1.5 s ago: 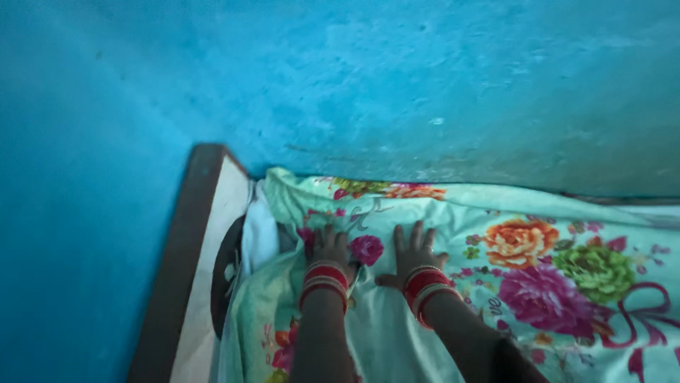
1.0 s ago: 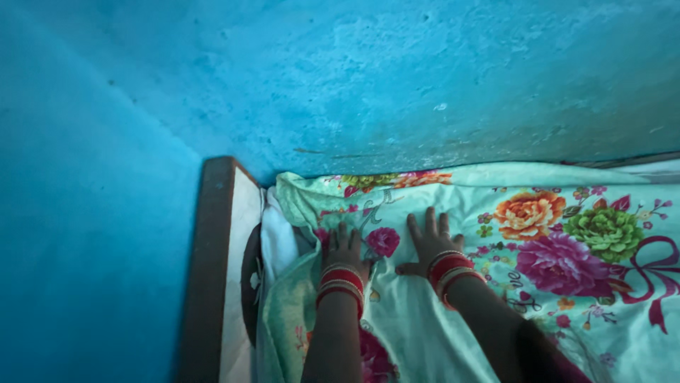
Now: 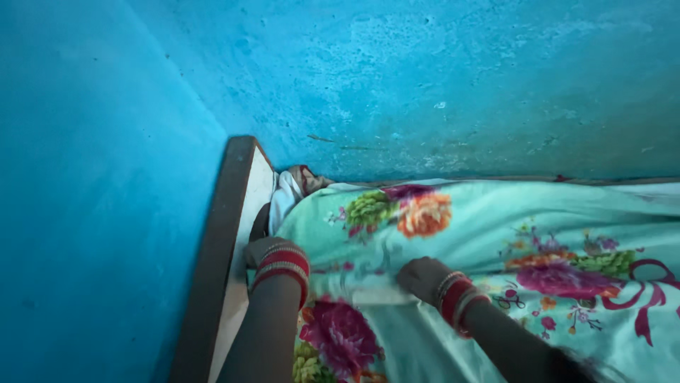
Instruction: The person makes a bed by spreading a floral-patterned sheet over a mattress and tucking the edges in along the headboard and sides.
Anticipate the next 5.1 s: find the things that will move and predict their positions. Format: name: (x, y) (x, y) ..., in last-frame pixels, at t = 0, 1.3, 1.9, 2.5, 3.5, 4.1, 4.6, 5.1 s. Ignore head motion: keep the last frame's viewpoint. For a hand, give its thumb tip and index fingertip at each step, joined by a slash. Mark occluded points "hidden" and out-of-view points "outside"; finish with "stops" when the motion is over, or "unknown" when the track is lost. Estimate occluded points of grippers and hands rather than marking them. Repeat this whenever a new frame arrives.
mint green floral bedsheet: (467, 271) (441, 266) (427, 249) (433, 249) (443, 253) (430, 256) (438, 262) (441, 262)
left hand: (298, 256)/(286, 259) (345, 204)/(333, 206) (293, 185)/(301, 156) (294, 170)/(296, 139) (292, 163)/(291, 159) (294, 184)/(274, 164) (301, 182)/(292, 178) (299, 179)/(287, 167)
right hand: (398, 280)/(400, 280) (461, 195)/(465, 187) (393, 154)/(395, 148) (431, 188)/(427, 168) (453, 186)/(452, 172) (455, 177)/(460, 159) (450, 188)/(452, 174) (453, 192)/(460, 175)

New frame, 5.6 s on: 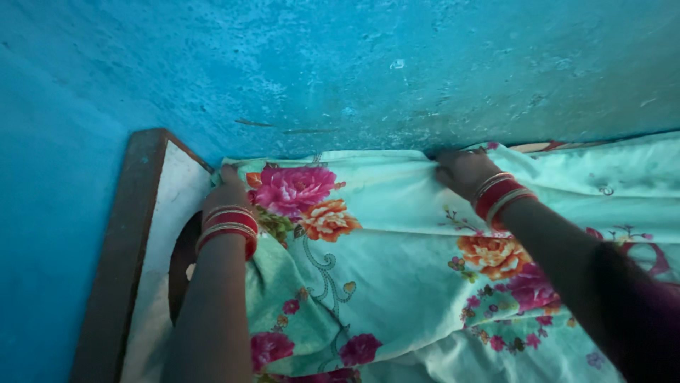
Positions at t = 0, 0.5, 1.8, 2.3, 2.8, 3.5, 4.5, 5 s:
mint green floral bedsheet: (430, 266) (427, 271) (422, 260) (433, 255) (436, 267) (419, 286) (416, 363) (413, 355)
left hand: (246, 202)/(227, 176) (261, 212)/(236, 213) (247, 194)/(231, 193) (210, 193)/(212, 187) (295, 306)/(253, 321) outside (275, 325)/(236, 289) (250, 333)/(248, 317)
right hand: (439, 172)/(444, 166) (439, 168)/(442, 155) (428, 173)/(424, 161) (320, 245)/(317, 229) (273, 205)/(275, 204) (256, 280)/(243, 257) (275, 281)/(250, 267) (258, 360)/(264, 344)

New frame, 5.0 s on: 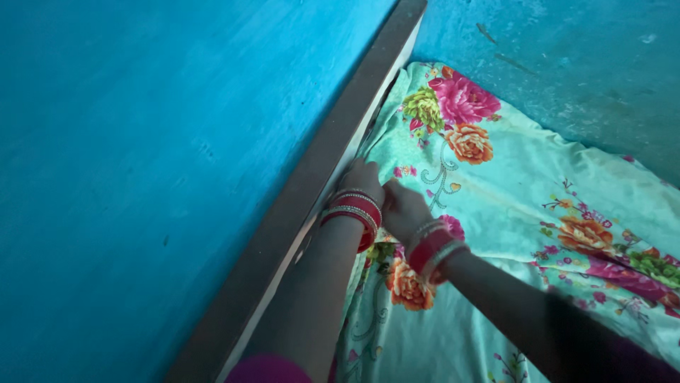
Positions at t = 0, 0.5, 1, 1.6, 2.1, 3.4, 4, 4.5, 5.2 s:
mint green floral bedsheet: (499, 245) (500, 249) (503, 248) (529, 211) (519, 197) (465, 200) (459, 194) (490, 201) (513, 211)
left hand: (374, 183)/(373, 174) (378, 188)/(372, 173) (386, 183)/(380, 168) (401, 198)/(379, 162) (391, 193)/(387, 162) (384, 189)/(362, 160) (393, 172)/(369, 125) (411, 138)/(420, 110) (402, 110)/(402, 79)
right hand: (378, 200)/(382, 194) (355, 249)/(363, 218) (367, 221)/(371, 211) (413, 184)/(387, 152) (398, 144)/(386, 125) (410, 124)/(389, 110) (408, 103)/(400, 99) (474, 137)/(470, 112) (575, 162)/(572, 158)

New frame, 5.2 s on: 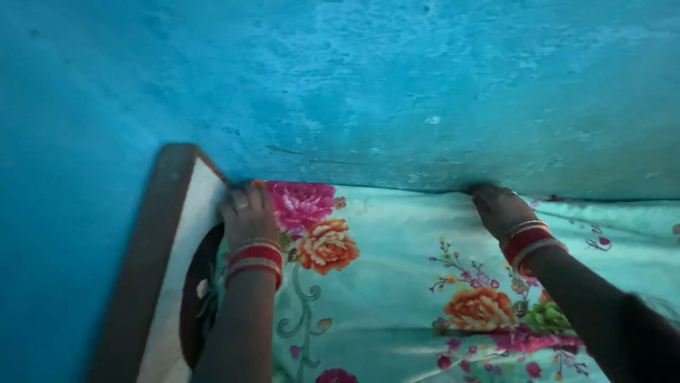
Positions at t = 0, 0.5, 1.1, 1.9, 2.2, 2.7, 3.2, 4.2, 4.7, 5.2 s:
mint green floral bedsheet: (430, 287) (447, 290) (476, 283) (476, 281) (481, 277) (456, 288) (418, 296) (459, 296) (450, 295) (512, 354)
left hand: (270, 212)/(257, 179) (397, 222)/(406, 200) (422, 229)/(430, 201) (426, 248)/(427, 196) (428, 251)/(427, 198) (424, 236)/(419, 199) (290, 227)/(279, 182) (342, 241)/(336, 202) (302, 227)/(287, 184) (355, 289)/(332, 243)
right hand: (477, 201)/(474, 195) (489, 207)/(484, 203) (562, 194)/(571, 188) (505, 206)/(516, 211) (512, 223)/(520, 201) (492, 211)/(500, 211) (389, 224)/(422, 192) (347, 266)/(352, 229) (456, 227)/(464, 194) (464, 309)/(463, 267)

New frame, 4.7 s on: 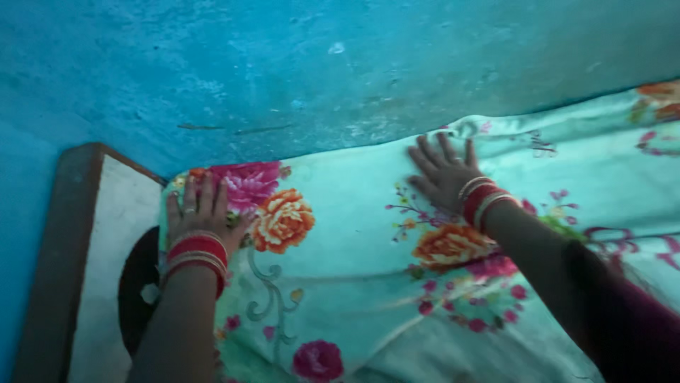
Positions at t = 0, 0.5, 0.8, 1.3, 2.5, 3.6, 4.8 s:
mint green floral bedsheet: (420, 250) (486, 295) (522, 310) (527, 352) outside outside (607, 367)
left hand: (251, 218)/(225, 176) (309, 269)/(277, 227) (352, 342)/(319, 298) outside/(322, 340) outside outside outside
right hand: (413, 179)/(416, 143) (431, 261)/(424, 219) (444, 331)/(436, 276) outside/(418, 330) outside outside outside

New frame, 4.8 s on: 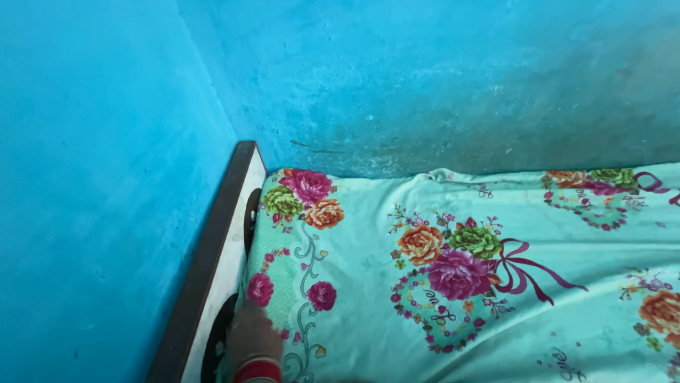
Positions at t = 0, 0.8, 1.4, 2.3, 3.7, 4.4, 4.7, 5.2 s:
mint green floral bedsheet: (462, 277) (409, 256) (409, 249) (522, 248) (494, 240) (474, 248) (468, 250) (464, 251)
left hand: (275, 328)/(271, 304) (285, 281)/(266, 260) (342, 243)/(329, 224) (431, 220)/(417, 202) (431, 222)/(417, 203) (430, 219)/(414, 201) (428, 222)/(421, 189) (432, 222)/(423, 190)
right hand: outside/(335, 366) (370, 271)/(379, 242) (410, 221)/(412, 202) (486, 196)/(485, 185) (439, 215)/(439, 202) (422, 200)/(429, 187) (422, 206)/(429, 189) (448, 198)/(445, 187)

